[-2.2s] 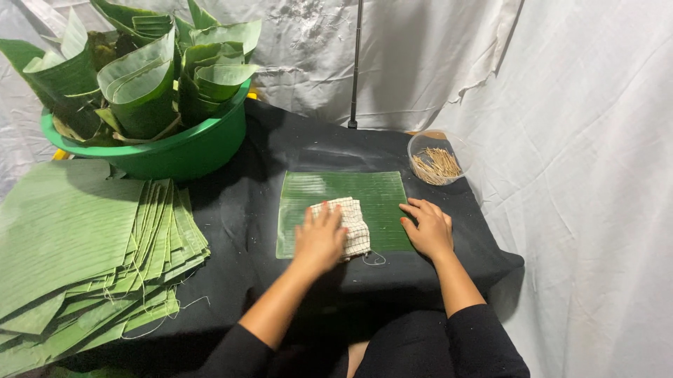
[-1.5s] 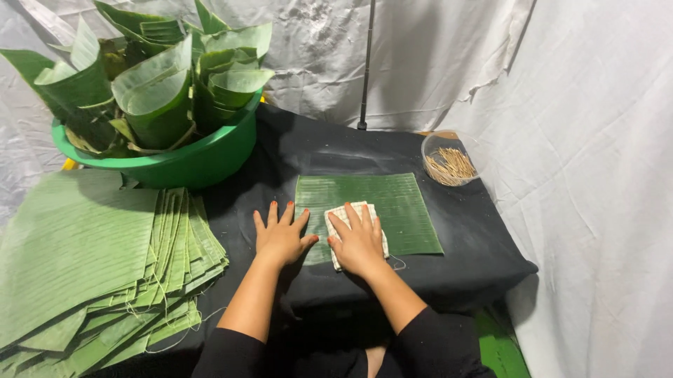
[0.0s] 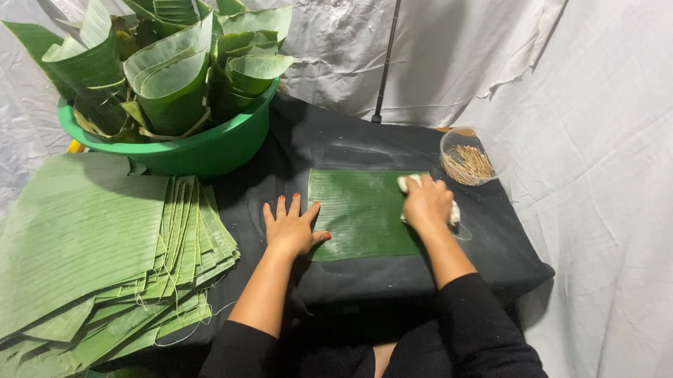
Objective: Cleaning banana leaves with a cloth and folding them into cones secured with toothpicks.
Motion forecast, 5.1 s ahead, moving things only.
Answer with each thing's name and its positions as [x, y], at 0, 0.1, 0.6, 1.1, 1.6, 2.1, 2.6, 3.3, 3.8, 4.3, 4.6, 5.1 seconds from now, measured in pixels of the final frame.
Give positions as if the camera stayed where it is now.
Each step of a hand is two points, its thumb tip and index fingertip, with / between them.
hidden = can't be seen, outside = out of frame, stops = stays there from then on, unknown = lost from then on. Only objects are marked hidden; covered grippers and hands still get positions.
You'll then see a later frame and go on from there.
white checked cloth: [427, 200] [396, 193] [406, 188] [366, 210] [440, 213] [380, 228] [459, 230] [496, 224] stops
rectangular banana leaf piece: [375, 213] [377, 213] [378, 215] [380, 214] [375, 216] [380, 214] [381, 217] [381, 216] [381, 213] [381, 207] [388, 202] [382, 214]
left hand: [328, 233]/[316, 204] [328, 232]/[316, 204] [329, 233]/[315, 205] [329, 232]/[315, 204] [328, 232]/[315, 205] [328, 232]/[315, 204] [331, 238]/[321, 209] [323, 267]/[324, 248] [323, 239]/[324, 236] [319, 230]/[323, 223] [319, 197]/[319, 195] [310, 153]/[309, 153]
right hand: [411, 186]/[405, 181] [385, 184]/[379, 179] [386, 188]/[382, 172] [339, 223]/[338, 200] [421, 212]/[418, 197] [347, 250]/[348, 221] [443, 231]/[434, 215] [478, 228]/[474, 222] [459, 257]/[456, 241] [457, 243]/[455, 240] [477, 211]/[475, 208] [468, 185]/[471, 174]

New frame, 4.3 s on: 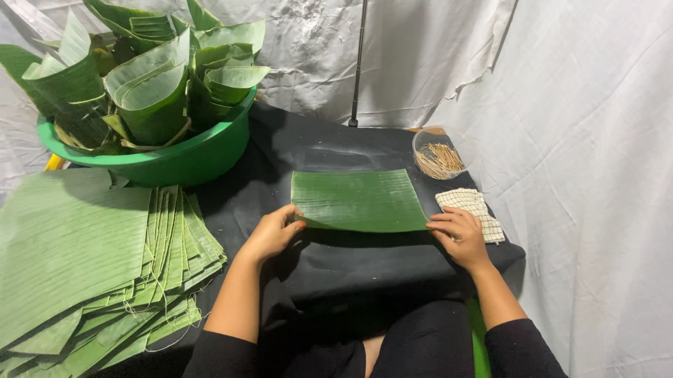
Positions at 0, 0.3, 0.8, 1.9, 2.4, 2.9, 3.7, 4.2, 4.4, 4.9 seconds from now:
rectangular banana leaf piece: [356, 202] [360, 195] [356, 207] [349, 210] [349, 199] [346, 194] [342, 184] [335, 182] stops
left hand: [300, 229]/[302, 222] [295, 196]/[295, 194] [283, 155]/[283, 155] [292, 198]/[272, 172] [290, 205]/[275, 178] [287, 192]/[274, 180] [281, 186]/[252, 171] [290, 191]/[254, 177] [298, 195]/[250, 180] [283, 198]/[257, 157]
right hand: [429, 229]/[427, 227] [442, 196]/[441, 194] [432, 172]/[434, 163] [399, 211]/[399, 199] [407, 201]/[407, 192] [396, 208]/[401, 195] [383, 212]/[382, 204] [369, 232]/[368, 209] [368, 228]/[367, 208] [370, 223]/[369, 207]

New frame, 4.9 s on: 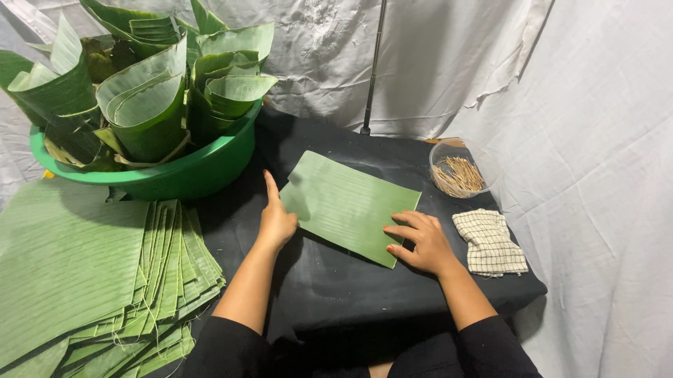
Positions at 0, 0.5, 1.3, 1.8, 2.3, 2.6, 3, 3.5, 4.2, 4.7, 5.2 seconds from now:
rectangular banana leaf piece: [349, 207] [351, 206] [352, 209] [345, 208] [348, 211] [354, 213] [366, 217] [371, 220] [379, 239] [377, 229] [368, 224]
left hand: [291, 218]/[265, 172] [315, 206]/[274, 185] [316, 206]/[310, 193] [307, 217]/[295, 195] [291, 206]/[280, 188] [322, 217]/[300, 176] [338, 232]/[352, 204] [334, 228]/[352, 208] [338, 253]/[358, 234] [336, 253]/[346, 214] [325, 240]/[309, 183]
right hand: [386, 248]/[384, 230] [381, 256]/[380, 230] [382, 258]/[379, 236] [387, 242]/[386, 222] [385, 245]/[385, 225] [384, 244]/[386, 225] [387, 242]/[387, 224] [414, 218]/[409, 202] [388, 217]/[384, 207] stops

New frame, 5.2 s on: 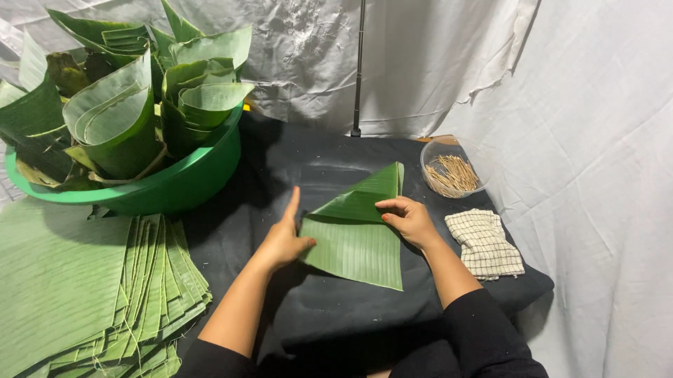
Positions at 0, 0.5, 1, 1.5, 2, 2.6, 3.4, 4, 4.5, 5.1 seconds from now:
rectangular banana leaf piece: [360, 227] [359, 221] [363, 217] [347, 205] [344, 205] [348, 193] [362, 222] [360, 221] [357, 234] [367, 237]
left hand: [316, 245]/[298, 188] [298, 241]/[313, 209] [313, 232]/[313, 231] [297, 209]/[300, 217] [290, 204]/[292, 210] [341, 237]/[351, 197] [329, 257]/[342, 213] [325, 252]/[335, 209] [344, 273]/[344, 223] [349, 290]/[365, 258]
right hand: [381, 220]/[377, 205] [382, 221]/[374, 207] [382, 220]/[371, 213] [379, 216]/[386, 227] [373, 227]/[388, 237] [380, 218]/[395, 232] [382, 225]/[374, 229] [374, 248]/[371, 218] [383, 236]/[390, 185] [395, 236]/[391, 213]

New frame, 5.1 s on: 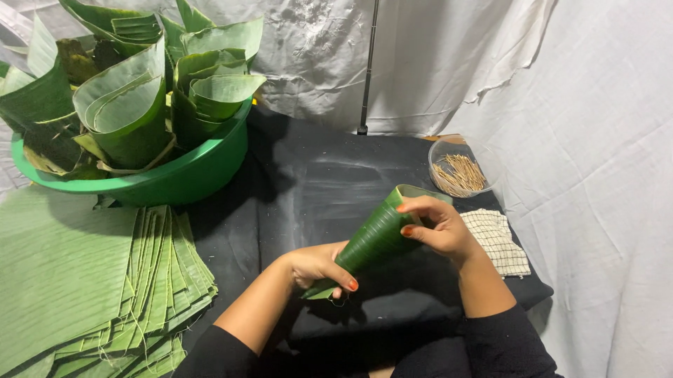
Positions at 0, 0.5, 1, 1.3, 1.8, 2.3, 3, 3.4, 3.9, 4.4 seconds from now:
rectangular banana leaf piece: [375, 236] [376, 236] [382, 228] [384, 211] [386, 210] [385, 211] [391, 206] [392, 206] [387, 210] [399, 154]
left hand: [356, 289]/[372, 257] [347, 308]/[368, 216] [355, 272]/[367, 226] [358, 269]/[365, 218] [362, 255]/[368, 243] [356, 282]/[372, 240] [363, 248]/[368, 242] [362, 259]/[363, 236] [359, 260]/[369, 246] [392, 204]/[395, 191]
right hand: [404, 236]/[401, 213] [409, 228]/[417, 207] [417, 218]/[429, 198] [415, 188]/[414, 173] [414, 198]/[404, 203] [407, 219]/[405, 216] [417, 206]/[410, 202] [419, 203]/[412, 197] [405, 203]/[397, 200] [505, 158]/[500, 156]

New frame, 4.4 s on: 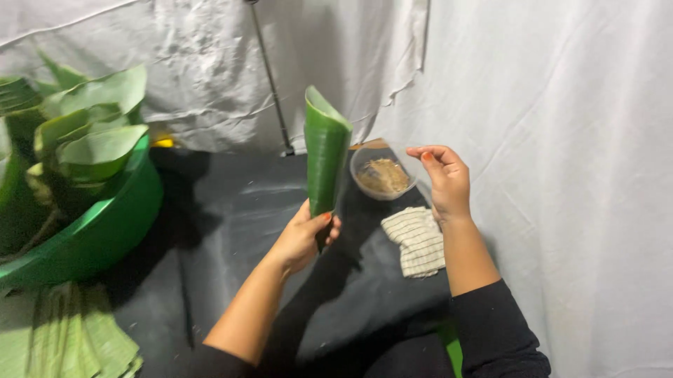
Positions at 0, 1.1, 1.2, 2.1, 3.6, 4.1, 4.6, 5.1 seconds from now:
rectangular banana leaf piece: [325, 163] [338, 160] [337, 160] [334, 158] [337, 148] [340, 143] [341, 141] [344, 148]
wooden toothpick: hidden hidden hidden [395, 170] [358, 184] stops
left hand: [327, 216]/[328, 202] [354, 187]/[349, 181] [354, 186]/[349, 181] [350, 185]/[345, 176] [350, 184]/[342, 170] [351, 185]/[342, 169] [350, 185]/[341, 168] [354, 185]/[349, 169]
right hand: [425, 153]/[421, 151] [382, 175]/[382, 172] [381, 171]/[382, 170] [401, 173]/[396, 172] [361, 186]/[358, 188] [361, 187]/[358, 187] [360, 186]/[358, 187] [365, 189]/[362, 189]

